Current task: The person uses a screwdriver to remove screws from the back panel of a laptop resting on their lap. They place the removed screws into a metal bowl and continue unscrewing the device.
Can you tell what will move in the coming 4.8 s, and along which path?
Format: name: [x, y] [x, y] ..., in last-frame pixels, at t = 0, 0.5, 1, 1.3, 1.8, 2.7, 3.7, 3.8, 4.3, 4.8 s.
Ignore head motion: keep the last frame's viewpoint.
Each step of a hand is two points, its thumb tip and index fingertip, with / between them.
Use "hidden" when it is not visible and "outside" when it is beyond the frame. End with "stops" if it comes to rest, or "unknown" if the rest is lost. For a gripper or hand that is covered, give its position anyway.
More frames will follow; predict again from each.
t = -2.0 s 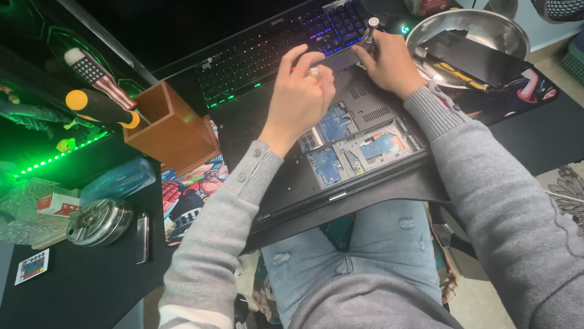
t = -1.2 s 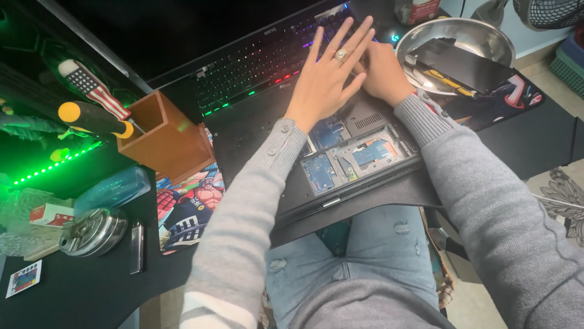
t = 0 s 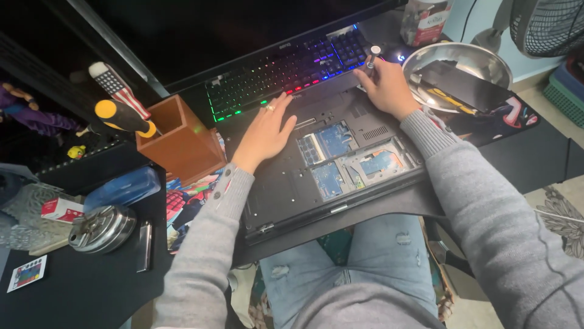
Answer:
silver precision screwdriver: [370, 63] [371, 62] [371, 62] [371, 63] [370, 63] [367, 64] [359, 73] stops
left hand: [294, 117]/[291, 96] [293, 120]/[292, 108] stops
right hand: [356, 70]/[368, 79] [360, 68]/[365, 75] [360, 69]/[364, 76] [361, 70]/[365, 76] [361, 70]/[364, 75] [359, 72]/[365, 77] [345, 83]/[348, 83] [345, 81]/[348, 81] [346, 78]/[348, 79] [345, 78]/[351, 88]

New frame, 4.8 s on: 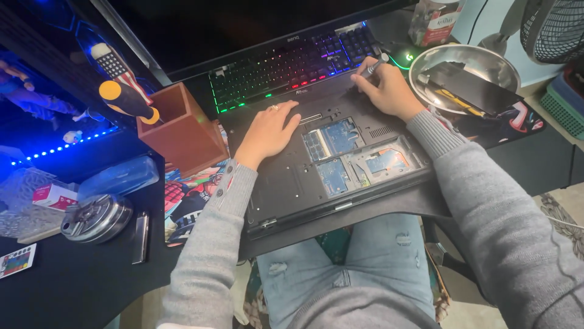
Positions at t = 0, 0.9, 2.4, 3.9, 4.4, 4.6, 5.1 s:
silver precision screwdriver: [369, 71] [376, 81] stops

